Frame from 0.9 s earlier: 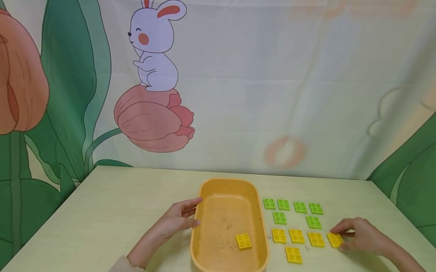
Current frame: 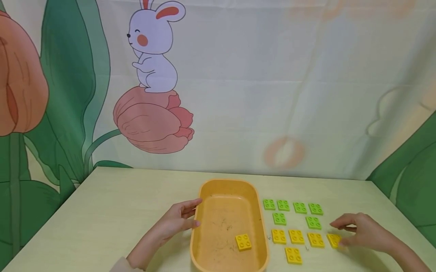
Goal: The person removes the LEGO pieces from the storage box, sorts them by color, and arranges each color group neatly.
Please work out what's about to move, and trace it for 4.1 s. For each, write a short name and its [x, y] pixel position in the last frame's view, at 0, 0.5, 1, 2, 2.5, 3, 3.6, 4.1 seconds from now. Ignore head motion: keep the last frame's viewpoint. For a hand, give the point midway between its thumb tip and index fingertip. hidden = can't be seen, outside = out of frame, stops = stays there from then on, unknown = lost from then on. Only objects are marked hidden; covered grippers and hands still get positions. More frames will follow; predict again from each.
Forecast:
yellow square LEGO brick: [243, 242] [243, 242] [243, 242] [242, 241] [241, 241] [245, 233] [292, 230] hidden
right hand: [323, 227] [298, 214] [262, 217] [237, 233] [239, 235] [242, 227] [282, 224] unknown

